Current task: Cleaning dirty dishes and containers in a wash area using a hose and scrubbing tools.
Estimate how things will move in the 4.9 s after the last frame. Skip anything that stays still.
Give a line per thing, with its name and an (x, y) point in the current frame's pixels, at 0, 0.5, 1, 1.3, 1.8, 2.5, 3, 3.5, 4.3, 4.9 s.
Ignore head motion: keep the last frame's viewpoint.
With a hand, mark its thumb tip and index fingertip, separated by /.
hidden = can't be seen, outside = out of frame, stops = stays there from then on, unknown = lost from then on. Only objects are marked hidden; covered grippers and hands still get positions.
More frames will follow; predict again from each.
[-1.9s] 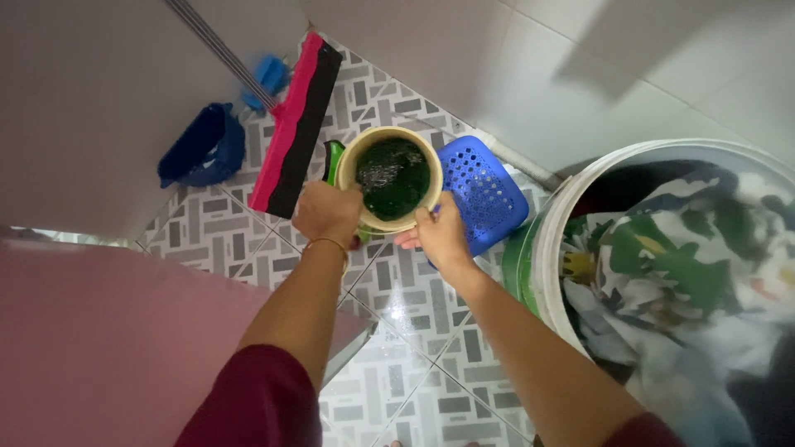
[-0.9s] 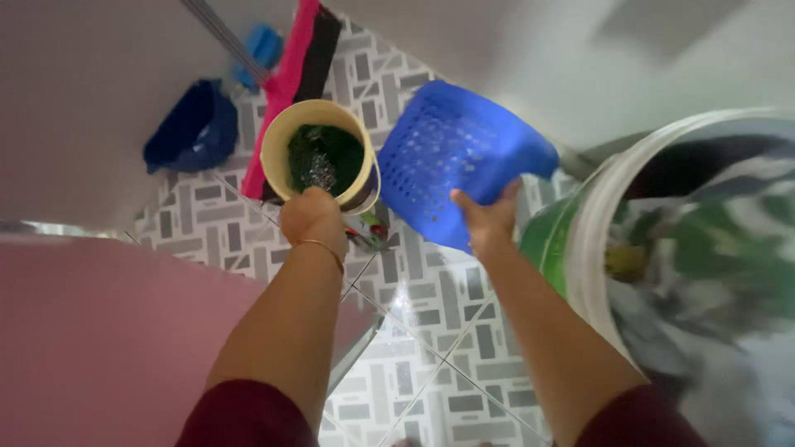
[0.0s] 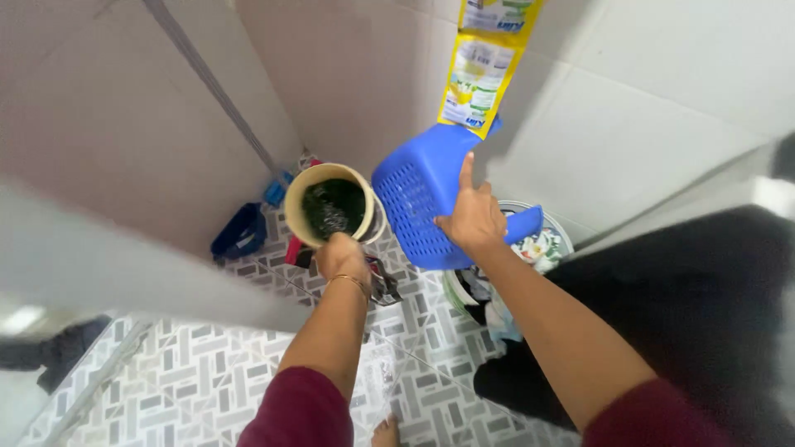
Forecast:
small cream and brown bucket: (332, 207) (371, 212) (270, 311) outside outside outside outside outside outside outside
blue plastic stool: (437, 199) (479, 250) (399, 342) outside outside outside outside outside outside outside
green dish soap pouch: (380, 283) (382, 310) outside outside outside outside outside outside outside outside
left hand: (338, 245)/(345, 251) (345, 243)/(345, 250) (219, 359)/(226, 355) outside outside outside outside outside outside outside
right hand: (434, 221)/(476, 146) (451, 257)/(485, 168) (366, 320)/(375, 219) (191, 446)/(174, 332) outside outside outside outside outside outside

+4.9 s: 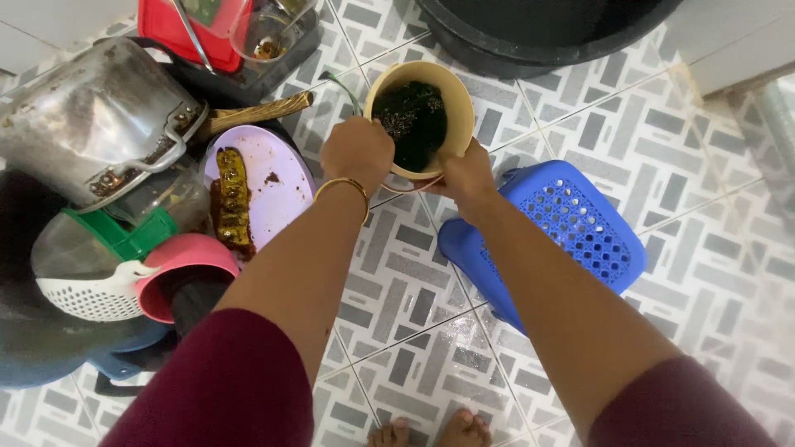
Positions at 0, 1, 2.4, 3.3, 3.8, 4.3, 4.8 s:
small cream and brown bucket: (419, 120) (481, 152) stops
green dish soap pouch: (344, 99) (310, 101) stops
left hand: (379, 118)/(369, 140) (380, 117)/(349, 105) unknown
right hand: (440, 142)/(437, 139) (466, 203)/(489, 207) unknown

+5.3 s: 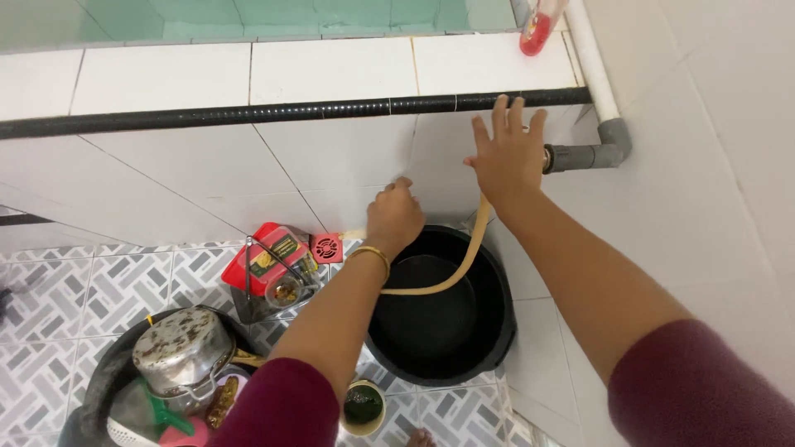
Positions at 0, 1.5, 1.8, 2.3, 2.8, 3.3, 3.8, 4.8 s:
left hand: (414, 201)/(407, 183) (369, 256)/(359, 245) (369, 269)/(359, 256) (353, 282)/(343, 272) (358, 303)/(351, 298) (358, 303)/(353, 300) (356, 302)/(351, 303) (353, 237)/(345, 234)
right hand: (468, 158)/(481, 115) (418, 264)/(432, 250) (413, 266)/(429, 252) (401, 285)/(413, 269) (394, 312)/(396, 291) (391, 311)/(394, 292) (414, 297)/(418, 280) (419, 242)/(426, 228)

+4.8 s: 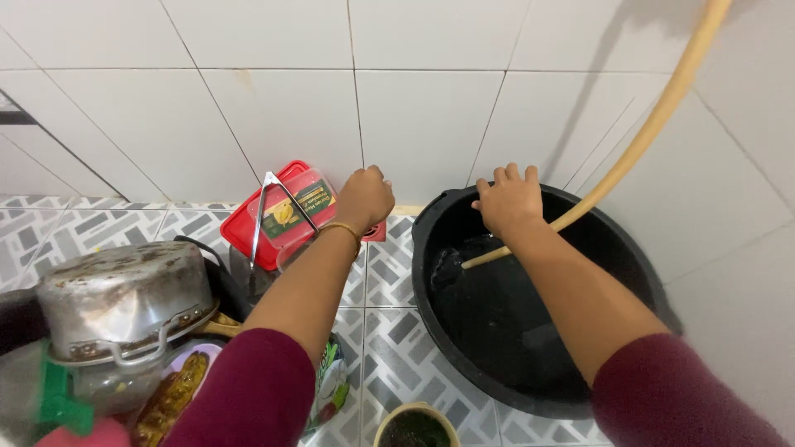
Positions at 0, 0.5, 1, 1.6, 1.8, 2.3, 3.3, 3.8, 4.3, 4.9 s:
small cream and brown bucket: (416, 430) (416, 430) (416, 430) (389, 371) (392, 344) (400, 337) (371, 366) stops
dark green scrubbing net: (417, 435) (417, 435) (417, 435) (417, 435) (417, 435) (383, 350) (350, 363) (346, 365) (344, 341) (302, 278)
steel wool scourer: outside outside outside outside outside outside (363, 288) (361, 283) (331, 292) (290, 294)
left hand: (388, 185)/(378, 183) (382, 198)/(373, 197) (395, 319)/(380, 310) (370, 344)/(369, 338) (371, 333)/(368, 336) (377, 344)/(373, 344) (382, 275)/(364, 257) (370, 252)/(368, 254) (336, 270)/(330, 275) (356, 298)/(347, 280)
right hand: (477, 203)/(489, 188) (467, 218)/(477, 202) (438, 285)/(439, 265) (396, 339)/(394, 333) (405, 364)/(402, 346) (409, 348)/(409, 346) (402, 284)/(402, 286) (369, 302)/(380, 276) (402, 264)/(402, 274) (336, 170)/(342, 211)

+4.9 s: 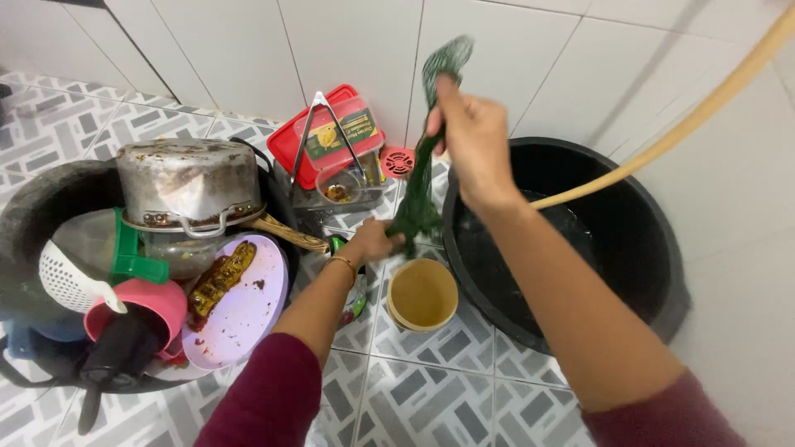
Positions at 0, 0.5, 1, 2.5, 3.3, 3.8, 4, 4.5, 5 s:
small cream and brown bucket: (422, 294) (422, 294) (433, 304) (416, 264) (414, 283) stops
dark green scrubbing net: (424, 168) (431, 221) (438, 281) (456, 258) (467, 268) (462, 251) (471, 261) (467, 274) (464, 287)
steel wool scourer: (358, 213) (329, 210) stops
yellow rubber hose: (671, 142) (671, 142) (671, 142) (677, 164) (727, 153) (737, 163) (739, 164) (730, 162) (715, 157)
left hand: (401, 243)/(395, 223) (407, 185)/(418, 182) (405, 296)/(403, 276) (422, 291)/(425, 277) (426, 290)/(421, 276) (423, 275)/(394, 256) (422, 284)/(396, 259) (415, 298)/(403, 255) (393, 320)/(404, 295)
right hand: (441, 85)/(433, 134) (408, 221)/(417, 193) (429, 312)/(427, 293) (479, 249)/(495, 246) (474, 275)/(494, 273) (472, 275)/(494, 274) (472, 276)/(496, 275) (470, 276)/(492, 276) (466, 278)/(488, 276)

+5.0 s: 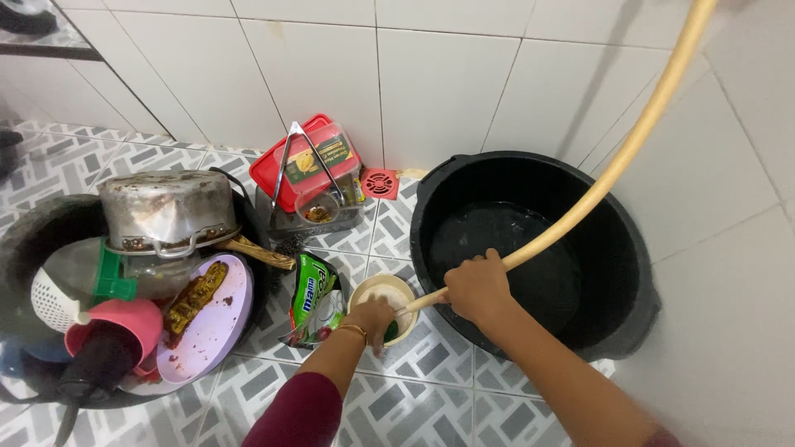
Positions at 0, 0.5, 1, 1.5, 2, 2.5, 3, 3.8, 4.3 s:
small cream and brown bucket: (383, 309) (393, 302) (395, 302) (398, 355) (412, 347) (392, 308) (400, 320) stops
dark green scrubbing net: (390, 329) (409, 331) (412, 333) (366, 317) (365, 297) (400, 317) (393, 332) (403, 325) (406, 319)
yellow rubber hose: (611, 176) (623, 173) (628, 173) (651, 187) (650, 201) (627, 182) (613, 176) stops
left hand: (378, 348)/(387, 321) (397, 335)/(405, 322) (401, 331)/(407, 321) (369, 341)/(375, 330) (366, 316)/(377, 316) (395, 331)/(406, 309) (409, 317)/(404, 290) (405, 316)/(405, 314) (408, 314)/(409, 308)
right hand: (440, 301)/(463, 296) (441, 300)/(462, 295) (444, 298)/(464, 293) (450, 292)/(475, 293) (451, 286)/(477, 290) (450, 288)/(475, 291) (456, 293)/(479, 290) (463, 289)/(486, 286) (465, 287)/(482, 280)

